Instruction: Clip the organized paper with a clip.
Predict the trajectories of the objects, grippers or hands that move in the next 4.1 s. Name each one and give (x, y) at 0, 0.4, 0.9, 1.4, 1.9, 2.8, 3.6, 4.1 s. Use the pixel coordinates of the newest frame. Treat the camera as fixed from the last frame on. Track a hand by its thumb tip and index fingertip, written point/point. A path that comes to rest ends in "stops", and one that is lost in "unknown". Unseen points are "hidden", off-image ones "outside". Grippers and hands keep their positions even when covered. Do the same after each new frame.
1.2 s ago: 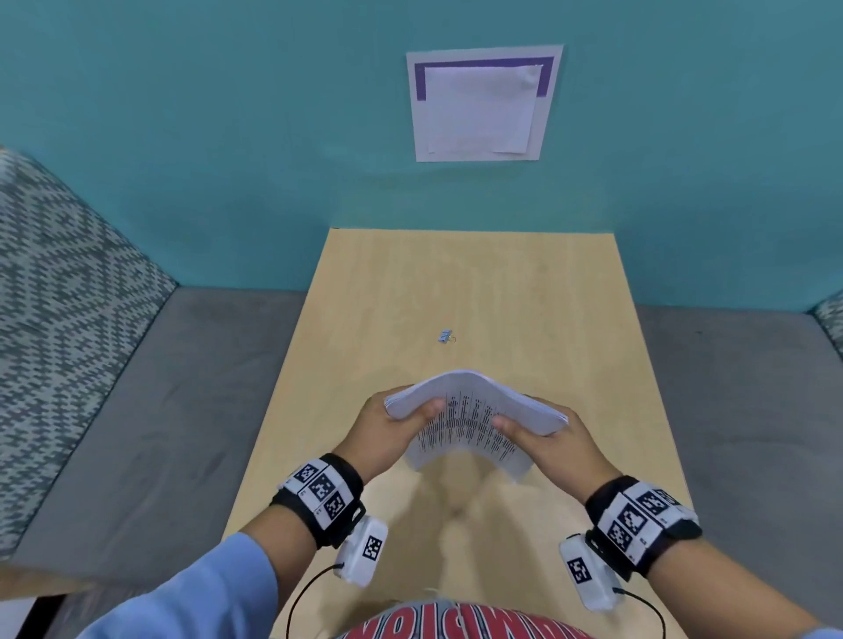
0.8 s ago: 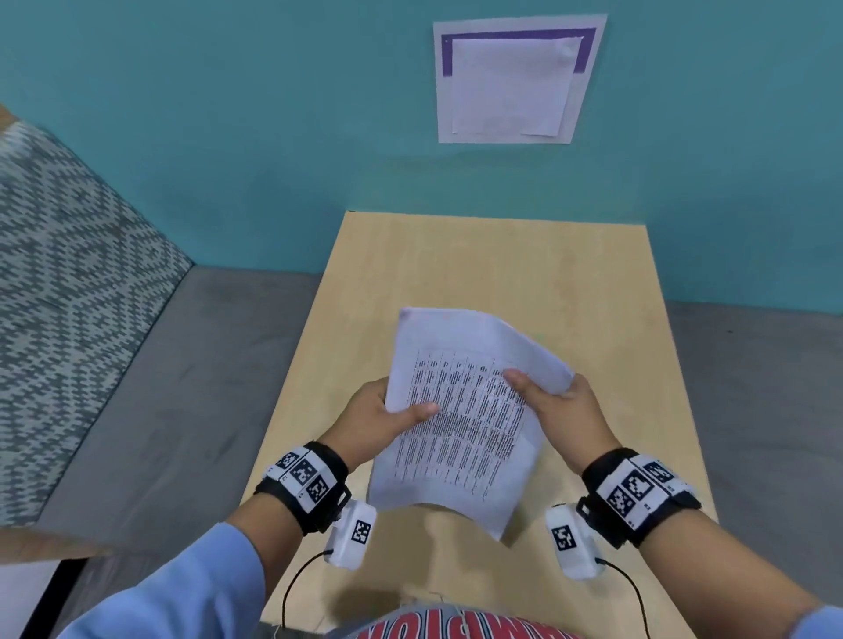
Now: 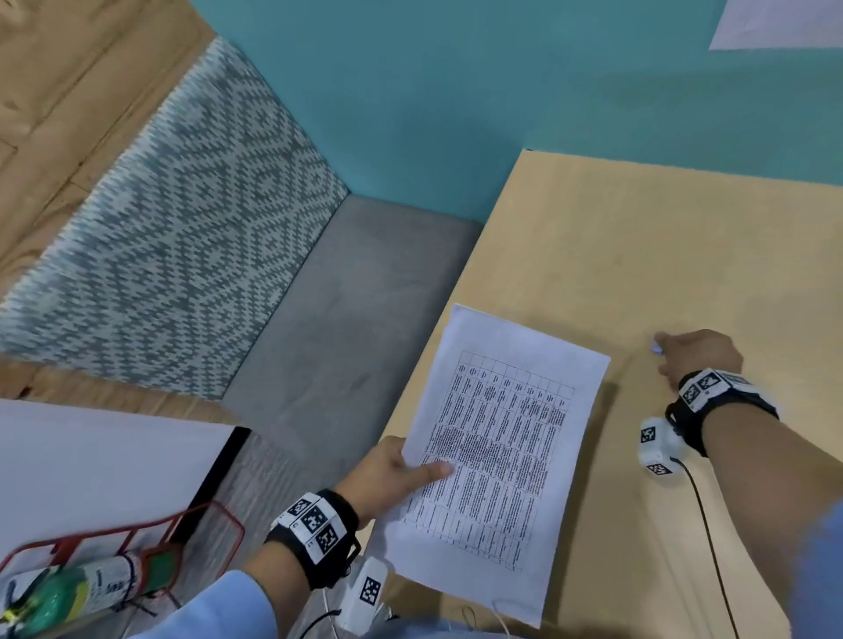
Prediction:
stack of printed paper: (494, 458) (531, 448) (671, 529) (726, 633) outside outside outside outside
small blue binder clip: (657, 348) (706, 416) outside outside outside outside outside outside
left hand: (453, 463)/(442, 468) (497, 457)/(484, 465) (614, 537)/(563, 538) (620, 610)/(535, 620) (535, 565)/(557, 597) outside outside (684, 554)/(734, 540)
right hand: (656, 335)/(656, 357) (707, 420)/(711, 425) outside outside outside outside outside outside

